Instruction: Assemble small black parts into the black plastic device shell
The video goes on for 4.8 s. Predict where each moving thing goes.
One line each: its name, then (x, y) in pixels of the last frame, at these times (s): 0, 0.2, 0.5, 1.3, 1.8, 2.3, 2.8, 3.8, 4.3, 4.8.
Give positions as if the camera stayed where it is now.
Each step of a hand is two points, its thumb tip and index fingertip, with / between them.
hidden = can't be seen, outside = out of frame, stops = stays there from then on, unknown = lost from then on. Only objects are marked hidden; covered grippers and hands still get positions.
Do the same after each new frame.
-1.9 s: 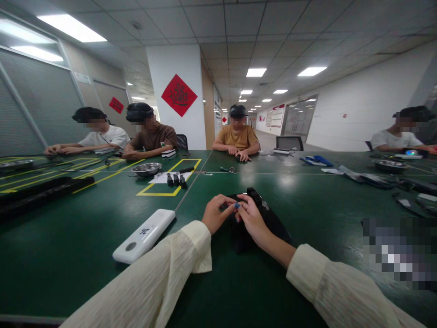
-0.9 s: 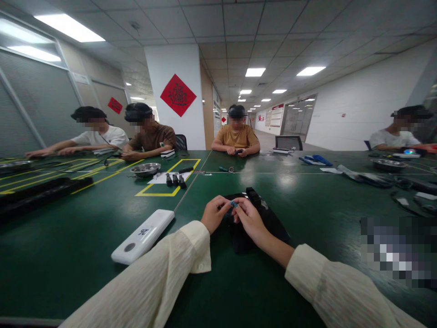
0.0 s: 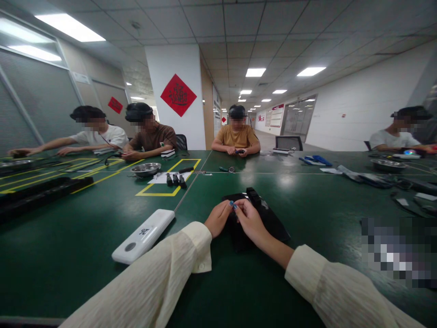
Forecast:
black plastic device shell: (255, 220) (255, 221) (254, 221) (254, 220) (251, 221) (245, 213) (240, 206) stops
left hand: (233, 202)/(233, 213) (232, 202)/(234, 213) (233, 206)/(234, 216) (230, 203)/(230, 212) (227, 200)/(225, 210) (224, 198)/(224, 207) (228, 202)/(230, 210) (229, 202)/(226, 216) stops
right hand: (234, 206)/(234, 207) (233, 207)/(234, 208) (233, 208)/(233, 214) (240, 206)/(236, 203) (252, 195)/(250, 187) unknown

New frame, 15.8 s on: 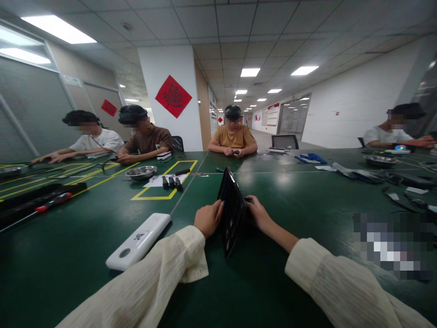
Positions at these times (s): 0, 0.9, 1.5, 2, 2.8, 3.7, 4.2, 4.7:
left hand: (223, 205)/(221, 210) (223, 205)/(220, 221) (222, 205)/(221, 212) stops

